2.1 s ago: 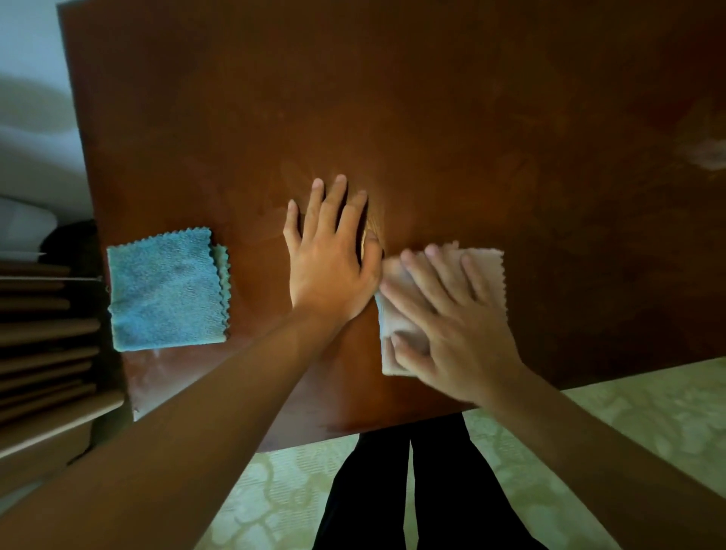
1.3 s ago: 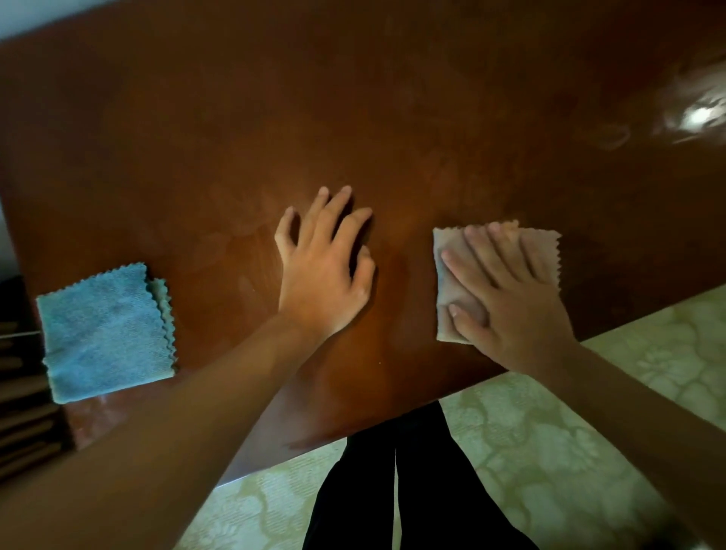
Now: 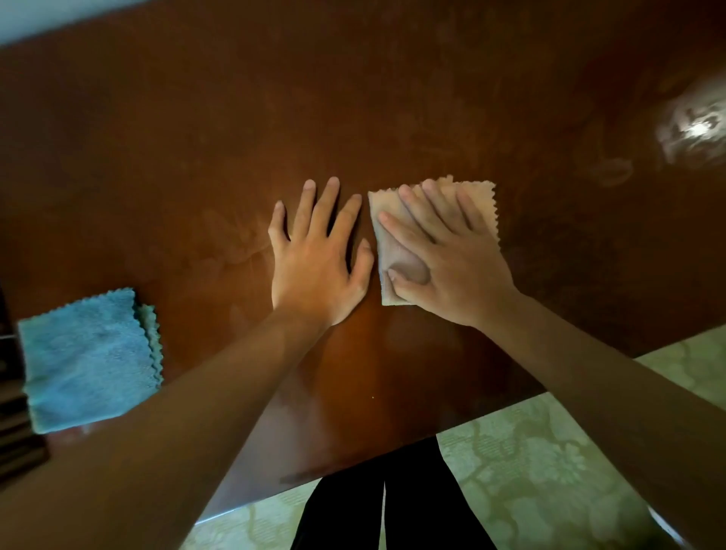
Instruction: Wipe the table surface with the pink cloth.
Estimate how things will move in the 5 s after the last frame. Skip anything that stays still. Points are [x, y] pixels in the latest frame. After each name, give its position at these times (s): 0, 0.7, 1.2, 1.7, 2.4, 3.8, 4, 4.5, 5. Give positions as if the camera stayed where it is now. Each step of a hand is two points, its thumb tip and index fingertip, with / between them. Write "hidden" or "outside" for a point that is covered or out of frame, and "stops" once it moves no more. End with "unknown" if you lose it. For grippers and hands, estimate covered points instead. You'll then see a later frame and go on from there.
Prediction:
pink cloth with zigzag edges: [436, 242] [440, 240] [438, 218] [439, 213] [428, 166] [445, 126] [444, 116] [434, 86] [418, 46]
left hand: [361, 237]/[350, 194] [362, 238]/[349, 194] [363, 237]/[350, 193] [363, 238]/[350, 195] [363, 237]/[350, 194] [366, 94]/[344, 62] stops
right hand: [393, 262]/[389, 207] [399, 258]/[399, 204] [395, 235]/[394, 184] [394, 228]/[394, 179] [386, 184]/[383, 135] [412, 148]/[401, 100] [408, 145]/[394, 98] [399, 116]/[388, 68] [382, 74]/[370, 28]

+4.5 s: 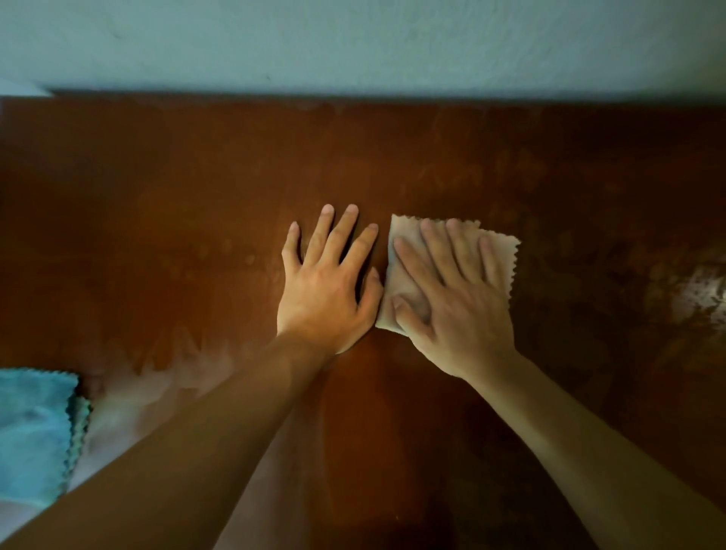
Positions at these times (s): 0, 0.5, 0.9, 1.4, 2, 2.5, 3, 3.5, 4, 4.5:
pink cloth with zigzag edges: [448, 279] [446, 233] [456, 170] [485, 210] [509, 182] [520, 197] [510, 255] [511, 278] [507, 290] [502, 333]
left hand: [372, 266]/[367, 223] [373, 267]/[367, 222] [378, 269]/[368, 223] [377, 268]/[367, 223] [423, 279]/[416, 236] [425, 280]/[416, 236] [426, 281]/[415, 236] [425, 283]/[414, 236] [427, 280]/[416, 236] [431, 283]/[419, 234]
right hand: [402, 294]/[410, 239] [400, 249]/[407, 195] [409, 190]/[419, 133] [436, 229]/[446, 172] [463, 201]/[469, 148] [474, 214]/[481, 161] [459, 275]/[476, 216] [457, 299]/[475, 237] [455, 305]/[473, 246] [448, 345]/[464, 285]

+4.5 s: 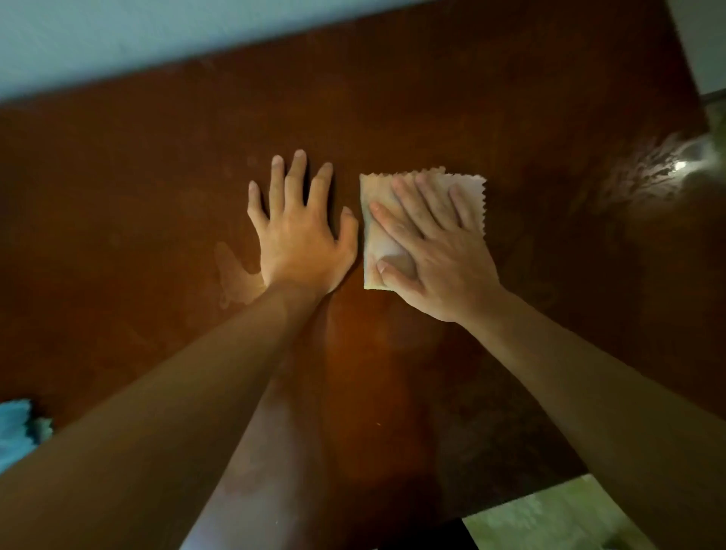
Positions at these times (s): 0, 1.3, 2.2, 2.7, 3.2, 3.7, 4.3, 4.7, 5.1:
pink cloth with zigzag edges: [424, 231] [421, 346] [437, 390] [473, 417] [510, 389] [512, 368] [523, 341] [514, 295] [514, 280]
left hand: [346, 206]/[323, 165] [368, 278]/[370, 244] [396, 302]/[393, 259] [418, 305]/[422, 258] [455, 299]/[454, 254] [454, 300]/[453, 254] [453, 301]/[452, 257] [452, 301]/[449, 256] [451, 299]/[447, 253]
right hand: [380, 258]/[379, 200] [379, 367]/[379, 312] [392, 405]/[400, 349] [428, 430]/[439, 371] [462, 402]/[479, 342] [466, 384]/[480, 324] [479, 355]/[491, 302] [474, 314]/[475, 262] [472, 308]/[469, 254]

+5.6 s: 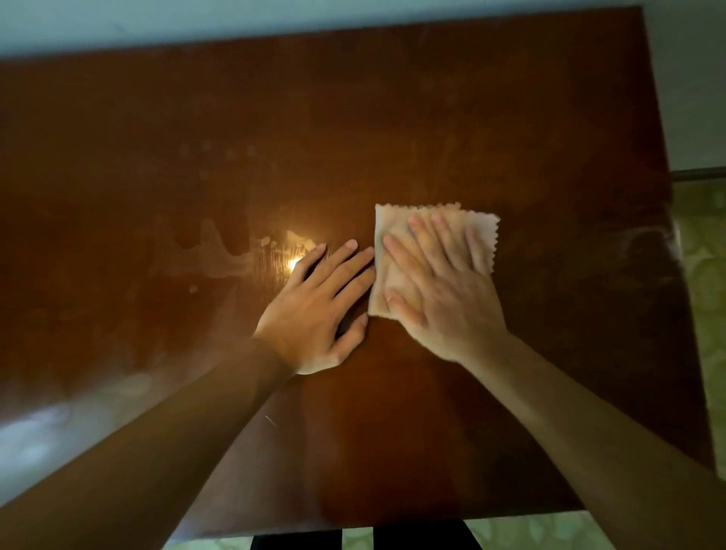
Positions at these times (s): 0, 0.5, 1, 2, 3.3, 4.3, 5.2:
pink cloth with zigzag edges: [432, 264] [435, 220] [444, 210] [467, 150] [487, 90] [483, 198] [487, 294]
left hand: [366, 310]/[372, 263] [366, 309]/[371, 261] [371, 277]/[376, 249] [411, 174]/[400, 136] [409, 185]/[401, 144] [411, 186]/[402, 140] [413, 278]/[420, 242]
right hand: [392, 289]/[395, 236] [394, 244]/[394, 193] [408, 240]/[403, 187] [428, 173]/[430, 125] [449, 113]/[453, 65] [439, 221]/[446, 174] [445, 312]/[455, 258]

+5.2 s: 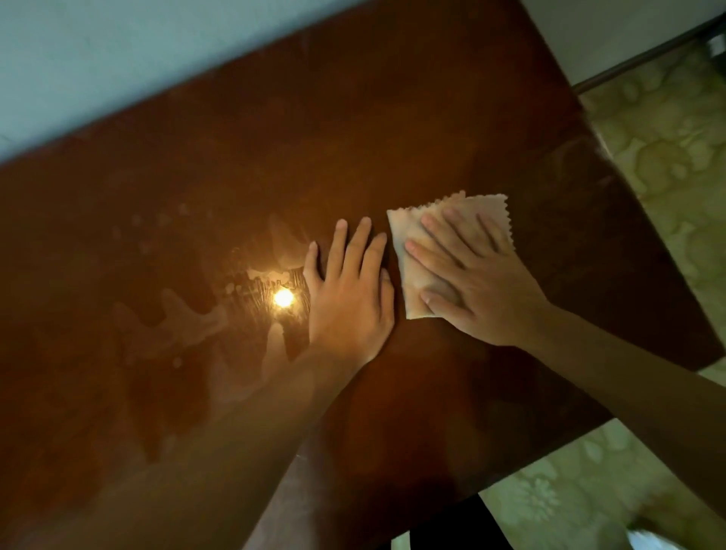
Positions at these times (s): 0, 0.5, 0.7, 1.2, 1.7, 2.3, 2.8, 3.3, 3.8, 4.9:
pink cloth with zigzag edges: [455, 256] [467, 301] [464, 288] [480, 332] [521, 362] [542, 387] [542, 319] [538, 290] [533, 291] [512, 247]
left hand: [381, 269]/[376, 233] [389, 270]/[377, 234] [390, 271]/[376, 233] [392, 273]/[377, 233] [392, 272]/[377, 232] [459, 297]/[459, 254] [460, 299]/[456, 255] [461, 302]/[455, 257] [460, 298]/[454, 254] [453, 293]/[447, 253]
right hand: [425, 288]/[413, 235] [435, 328]/[427, 277] [431, 310]/[425, 261] [440, 351]/[441, 297] [473, 376]/[489, 321] [490, 392]/[512, 340] [494, 338]/[501, 286] [498, 318]/[493, 265] [496, 320]/[487, 269] [482, 284]/[464, 237]

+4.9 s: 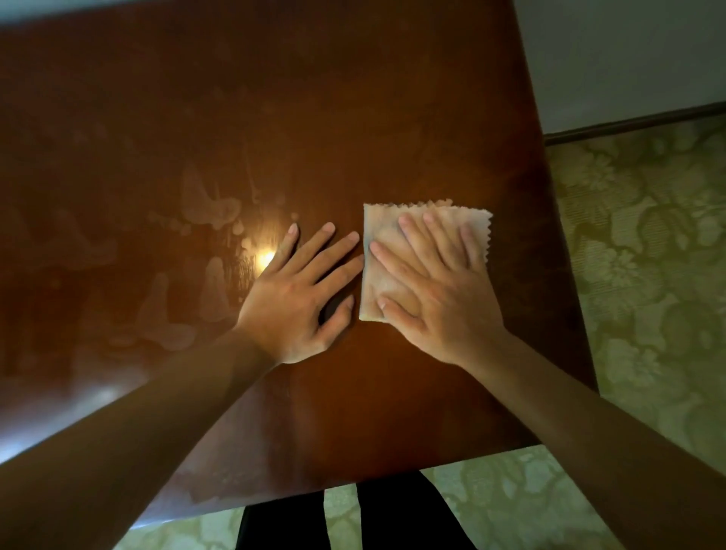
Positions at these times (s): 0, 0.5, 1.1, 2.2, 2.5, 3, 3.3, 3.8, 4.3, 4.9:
pink cloth with zigzag edges: [424, 263] [419, 232] [417, 160] [413, 53] [410, 90] [427, 60] [452, 5] outside [470, 2] [468, 68]
left hand: [352, 292]/[360, 251] [345, 263]/[354, 233] [342, 143]/[345, 100] [347, 148]/[346, 105] [346, 146]/[345, 104] [346, 137]/[341, 104] [401, 108]/[388, 69] [412, 125]/[396, 86] stops
right hand: [384, 292]/[383, 239] [380, 257]/[379, 205] [377, 185]/[379, 142] [376, 88]/[375, 42] [372, 122]/[372, 81] [392, 95]/[389, 45] [414, 35]/outside [439, 3]/outside [438, 32]/outside [433, 103]/[425, 53]

